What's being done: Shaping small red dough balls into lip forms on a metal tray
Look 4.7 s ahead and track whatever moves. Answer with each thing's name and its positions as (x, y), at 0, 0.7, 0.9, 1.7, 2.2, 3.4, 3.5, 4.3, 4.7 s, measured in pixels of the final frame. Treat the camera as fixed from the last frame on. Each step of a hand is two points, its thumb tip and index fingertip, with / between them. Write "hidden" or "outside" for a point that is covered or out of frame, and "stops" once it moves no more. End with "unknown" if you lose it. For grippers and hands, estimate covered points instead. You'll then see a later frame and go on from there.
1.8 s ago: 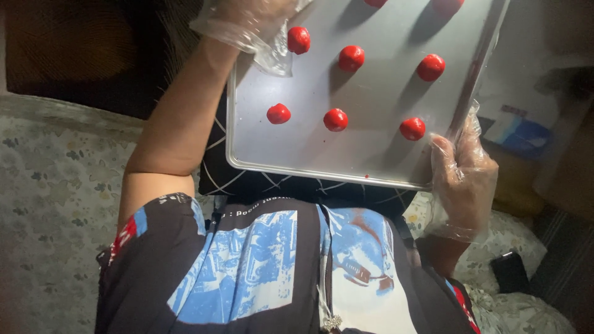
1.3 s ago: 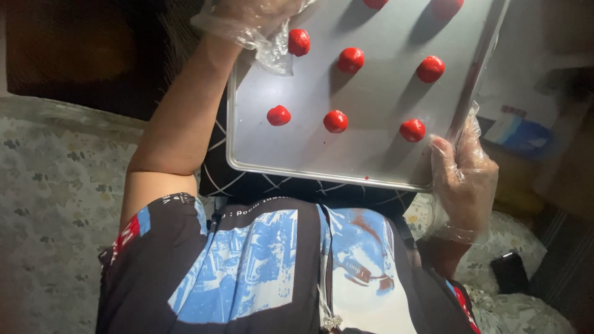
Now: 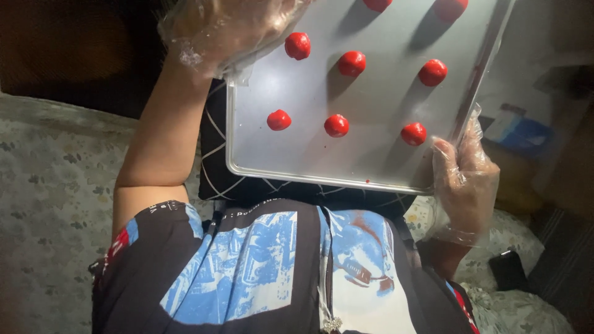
left hand: (279, 26)/(261, 12) (301, 75)/(322, 60) (304, 45)/(306, 54) (267, 24)/(281, 2) outside outside (300, 8)/outside outside (316, 2)/outside
right hand: (441, 141)/(472, 106) (435, 147)/(473, 113) (440, 146)/(474, 114) (455, 75)/(468, 35) (309, 5)/outside outside outside (354, 29)/outside outside

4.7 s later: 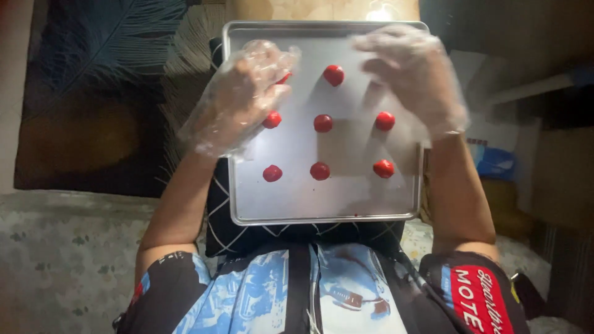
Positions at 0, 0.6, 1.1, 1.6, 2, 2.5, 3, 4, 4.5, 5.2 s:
left hand: (286, 85)/(293, 56) (328, 68)/(339, 71) (295, 86)/(308, 59) (287, 85)/(289, 74) (288, 124)/(288, 98) (286, 122)/(288, 124) (285, 123)/(288, 119) (332, 127)/(332, 127) (298, 195)/(293, 170) (291, 179)/(291, 154)
right hand: (359, 68)/(351, 58) (385, 85)/(384, 75) (381, 118)/(374, 109) (374, 77)/(375, 66) (378, 131)/(375, 111) (375, 118)/(380, 100) (380, 69)/(379, 60) (381, 120)/(376, 111) (372, 197)/(364, 168) (384, 146)/(387, 122)

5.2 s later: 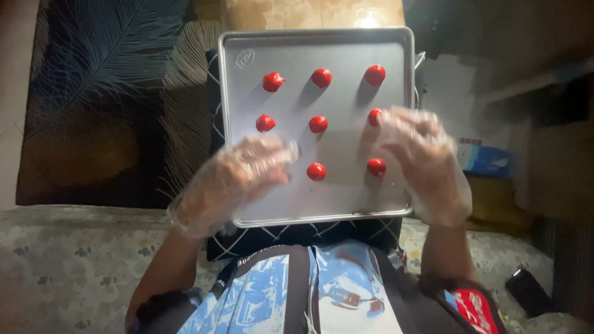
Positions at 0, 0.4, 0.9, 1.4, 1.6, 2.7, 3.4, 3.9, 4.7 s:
left hand: (287, 181)/(286, 157) (283, 130)/(280, 127) (278, 128)/(282, 116) (267, 83)/(266, 67) (272, 84)/(267, 80) (256, 79)/(257, 65) (256, 79)/(286, 80) (282, 87)/(289, 77) (280, 79)/(284, 84)
right hand: (375, 145)/(376, 123) (364, 120)/(362, 114) (365, 73)/(367, 75) (301, 78)/(307, 88) (324, 108)/(305, 87) (293, 95)/(277, 61) (378, 88)/(365, 64) (379, 76)/(371, 71) (375, 103)/(366, 83)

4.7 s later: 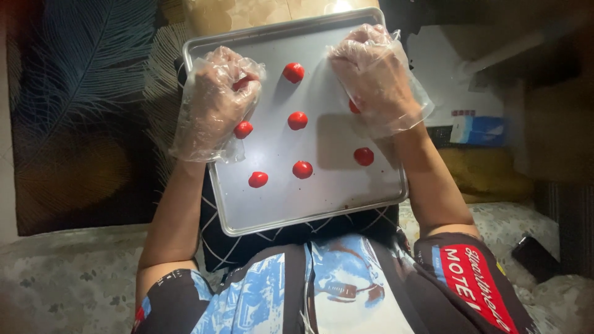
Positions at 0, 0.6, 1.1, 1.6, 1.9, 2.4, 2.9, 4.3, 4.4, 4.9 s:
left hand: (247, 78)/(251, 83) (243, 90)/(257, 69) (244, 83)/(257, 68) (247, 82)/(257, 68) (249, 81)/(257, 71) (250, 81)/(258, 71) stops
right hand: (350, 89)/(338, 70) (352, 97)/(345, 76) (371, 95)/(346, 43) (370, 88)/(344, 49) (366, 87)/(343, 49) (360, 79)/(346, 53) (353, 96)/(352, 58) (372, 132)/(353, 58) (376, 82)/(365, 61) (347, 64)/(346, 65)

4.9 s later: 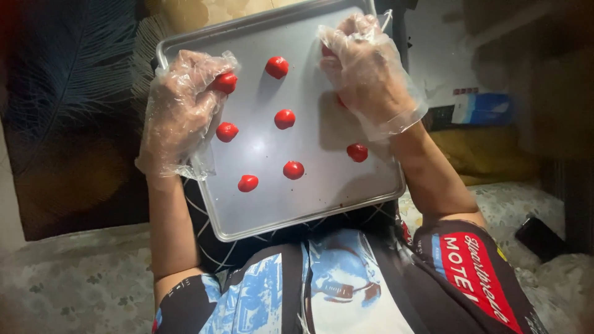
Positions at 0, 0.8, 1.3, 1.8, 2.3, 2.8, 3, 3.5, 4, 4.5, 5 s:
left hand: (218, 88)/(234, 66) (218, 88)/(232, 67) (221, 86)/(232, 67) (224, 82)/(232, 67) (221, 91)/(232, 71) (222, 92)/(231, 70) stops
right hand: (332, 55)/(331, 57) (339, 64)/(332, 43) (343, 60)/(352, 46) (320, 50)/(336, 57) (343, 61)/(329, 49) (350, 66)/(352, 53) (345, 54)/(360, 75) (330, 54)/(334, 48) (338, 57)/(365, 75) (348, 61)/(369, 78) (324, 54)/(333, 63)

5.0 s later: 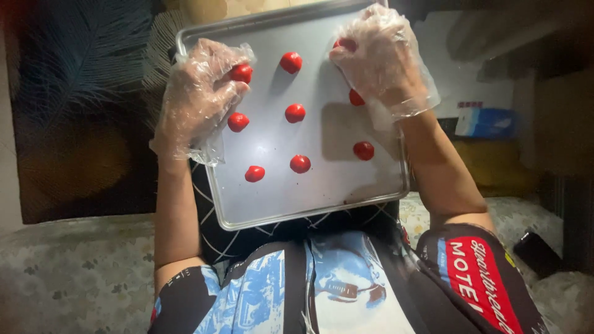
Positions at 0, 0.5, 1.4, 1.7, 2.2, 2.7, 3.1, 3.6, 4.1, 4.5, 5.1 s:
right hand: (338, 51)/(346, 60) (382, 30)/(364, 37) (347, 52)/(337, 50) (388, 40)/(348, 36) (354, 60)/(342, 59) (372, 56)/(371, 46) (347, 48)/(344, 58) (368, 49)/(343, 37) (362, 43)/(335, 45) (367, 33)/(352, 19) (334, 50)/(339, 54)

